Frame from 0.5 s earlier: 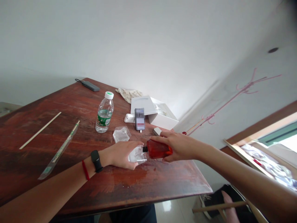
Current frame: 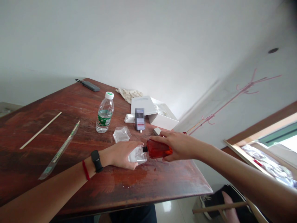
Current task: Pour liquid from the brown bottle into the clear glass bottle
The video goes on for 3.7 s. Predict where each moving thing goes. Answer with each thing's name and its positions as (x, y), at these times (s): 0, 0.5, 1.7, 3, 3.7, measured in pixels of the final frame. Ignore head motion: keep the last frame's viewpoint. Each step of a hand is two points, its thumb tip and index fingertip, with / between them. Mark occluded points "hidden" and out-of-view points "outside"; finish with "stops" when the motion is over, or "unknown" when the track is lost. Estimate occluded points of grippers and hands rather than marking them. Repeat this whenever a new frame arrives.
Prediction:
right hand: (165, 158)/(149, 139) (164, 158)/(148, 139) (162, 157)/(147, 138) (163, 158)/(149, 139) (156, 165)/(152, 140)

